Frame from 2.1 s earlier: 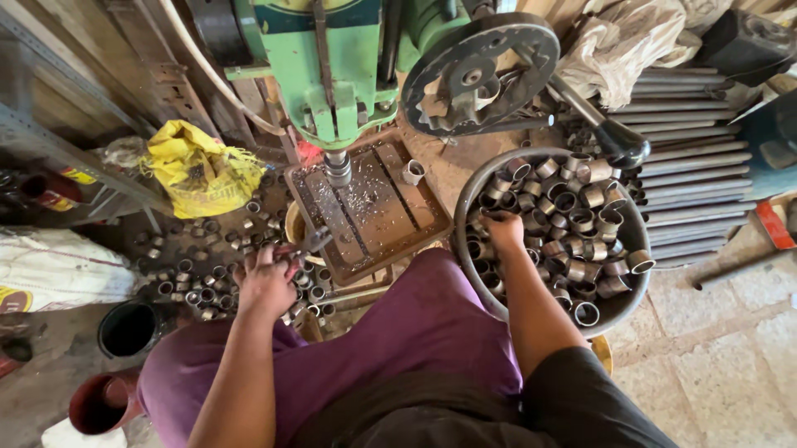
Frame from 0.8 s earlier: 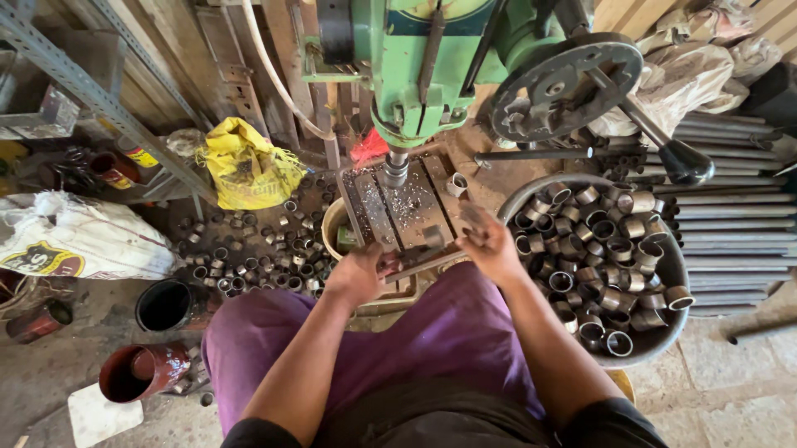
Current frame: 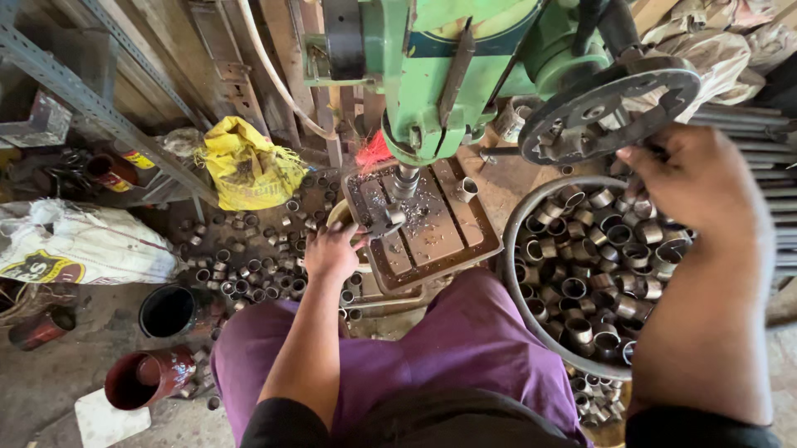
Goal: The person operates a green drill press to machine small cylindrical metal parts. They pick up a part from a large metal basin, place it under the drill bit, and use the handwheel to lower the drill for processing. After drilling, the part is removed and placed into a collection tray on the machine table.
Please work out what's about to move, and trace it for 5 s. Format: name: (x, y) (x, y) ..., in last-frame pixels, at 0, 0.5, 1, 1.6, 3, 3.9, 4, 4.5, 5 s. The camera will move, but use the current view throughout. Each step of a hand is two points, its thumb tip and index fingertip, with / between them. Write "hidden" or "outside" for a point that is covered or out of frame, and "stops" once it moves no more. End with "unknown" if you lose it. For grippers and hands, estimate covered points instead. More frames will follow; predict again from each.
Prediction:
drill press feed lever with black knobs: (654, 152) (670, 144) (622, 181) (607, 165) (599, 160) outside outside (619, 168) (600, 174)
right hand: (628, 156)/(632, 163) (647, 147)/(640, 159) (609, 147)/(599, 152) (585, 160)/(579, 157) (580, 152)/(577, 151) outside (657, 7)/outside (599, 173)/(597, 169) (585, 168)/(581, 164)

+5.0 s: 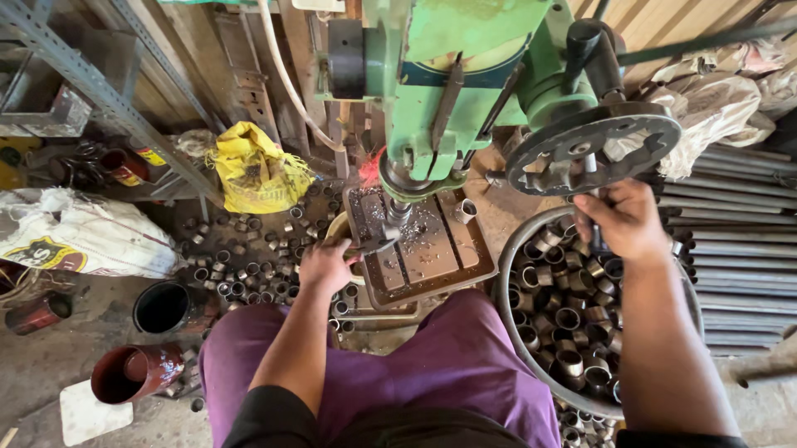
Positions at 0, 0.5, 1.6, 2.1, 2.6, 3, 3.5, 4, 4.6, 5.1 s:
red-handled pipe wrench: (367, 249) (367, 251) (261, 278) (370, 284) (415, 287) (408, 279) (368, 248) stops
short metal pipe sleeve: hidden hidden (563, 240) (480, 263) (451, 274) (436, 264) (391, 231) stops
drill press feed lever with black knobs: (594, 205) (606, 216) (688, 200) (688, 200) (688, 200) (688, 200) (692, 201) (676, 186) (609, 193) (632, 192)
left hand: (357, 257)/(352, 249) (359, 260)/(349, 250) (283, 287)/(258, 275) (354, 291)/(359, 282) (396, 294)/(391, 284) (383, 285)/(382, 271) (362, 259)/(353, 247) stops
right hand: (580, 199)/(577, 194) (716, 208)/(772, 160) (551, 241)/(560, 236) (497, 248)/(486, 252) (459, 253)/(456, 267) (456, 242)/(458, 252) (715, 225)/(683, 231) (690, 202)/(682, 165) (590, 208)/(585, 207) (615, 210)/(608, 210)

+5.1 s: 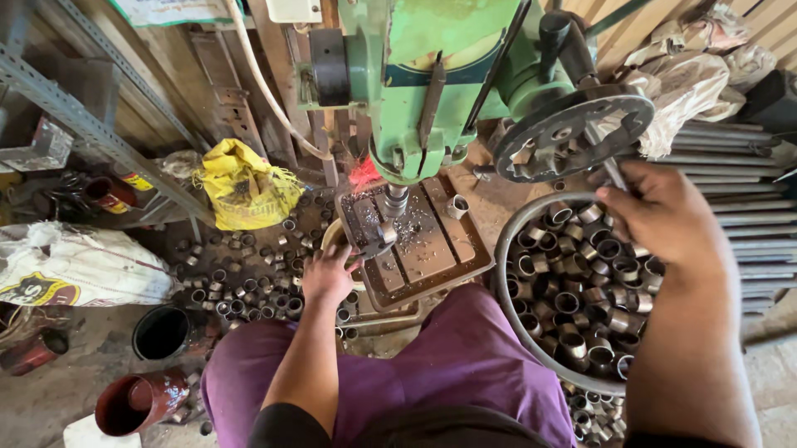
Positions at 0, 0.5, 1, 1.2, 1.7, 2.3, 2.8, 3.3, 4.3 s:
drill press feed lever with black knobs: (616, 177) (582, 182) (573, 181) (573, 182) (568, 180) (585, 55) (603, 51) (593, 179) (674, 197)
right hand: (602, 195)/(595, 195) (571, 188)/(569, 184) (564, 187)/(563, 180) (560, 190)/(560, 184) (555, 183)/(554, 177) (613, 56)/(571, 48) (623, 78)/(609, 65) (570, 179)/(567, 164) (683, 199)/(708, 164)

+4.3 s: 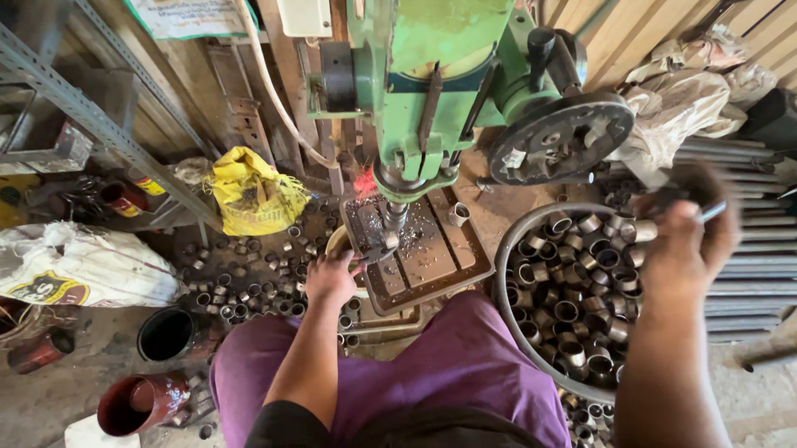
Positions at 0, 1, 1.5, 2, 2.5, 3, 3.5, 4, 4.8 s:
red-handled pipe wrench: (371, 255) (281, 284) (269, 287) (350, 281) (432, 292) (419, 283) (377, 250) stops
short metal pipe sleeve: hidden hidden (556, 235) (506, 267) (469, 276) (445, 267) (397, 233) stops
drill press feed lever with black knobs: (666, 199) (665, 162) (665, 162) (665, 162) (665, 162) (665, 162) (666, 159) (617, 179) (581, 182)
left hand: (364, 267)/(354, 257) (288, 303)/(273, 282) (290, 296)/(271, 280) (356, 297)/(362, 286) (407, 306)/(410, 291) (395, 295)/(393, 281) (367, 261)/(362, 251) stops
right hand: (673, 199)/(697, 167) (548, 241)/(554, 230) (544, 235)/(555, 229) (519, 250)/(502, 254) (475, 259)/(467, 269) (467, 249)/(463, 245) (759, 132)/(689, 129) (608, 181)/(594, 175) (568, 188)/(568, 170)

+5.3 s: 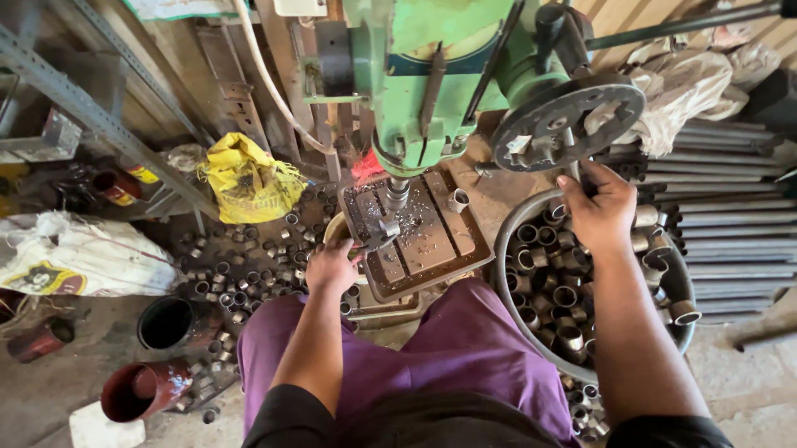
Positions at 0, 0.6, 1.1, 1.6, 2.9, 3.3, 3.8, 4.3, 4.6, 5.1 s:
red-handled pipe wrench: (371, 244) (370, 244) (369, 243) (371, 244) (369, 239) (368, 240) (367, 239) (374, 245) (361, 250) (294, 278)
drill press feed lever with black knobs: (575, 172) (569, 170) (566, 169) (558, 176) (595, 159) (588, 157) (572, 163) (644, 190) (706, 161) (706, 161)
left hand: (360, 258)/(352, 243) (364, 255)/(354, 247) (361, 255)/(353, 247) (362, 253)/(351, 246) (360, 249)/(349, 242) (360, 250)/(348, 244) (358, 249)/(350, 242) (365, 257)/(355, 249) (351, 262)/(340, 248) (304, 281)/(295, 274)
right hand: (562, 179)/(569, 162) (557, 172)/(560, 160) (554, 171)/(556, 162) (575, 133)/(554, 133) (577, 167)/(586, 160) (572, 163)/(574, 154) (550, 163)/(555, 150) (647, 193)/(788, 136) (690, 235)/(748, 208) (535, 250)/(554, 253)

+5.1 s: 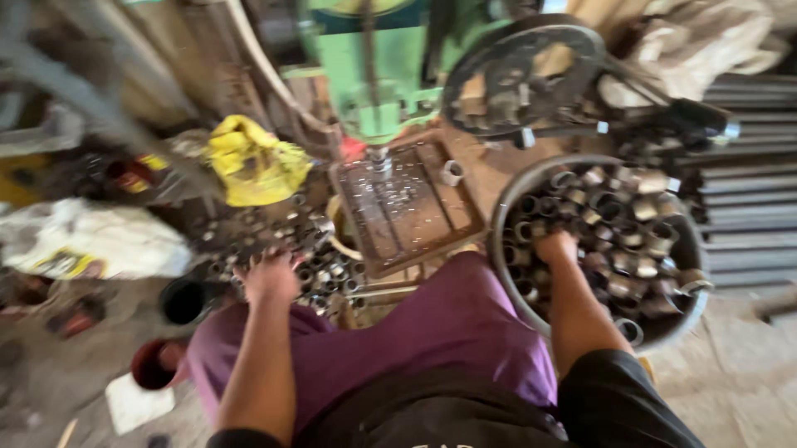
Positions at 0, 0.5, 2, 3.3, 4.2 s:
red-handled pipe wrench: (286, 258) (248, 267) (404, 255) (356, 225) (359, 224)
short metal pipe sleeve: hidden (543, 217) (428, 224) (376, 207) (379, 204)
drill press feed lever with black knobs: (660, 100) (660, 100) (660, 100) (641, 84) (625, 86)
left hand: (296, 260)/(289, 254) (273, 273)/(250, 262) (387, 282)/(391, 272) (348, 236)/(344, 228) (348, 234)/(338, 224)
right hand: (529, 222)/(551, 225) (553, 213)/(552, 207) (428, 240)/(446, 225) (687, 64)/(671, 74) (647, 81)/(670, 61)

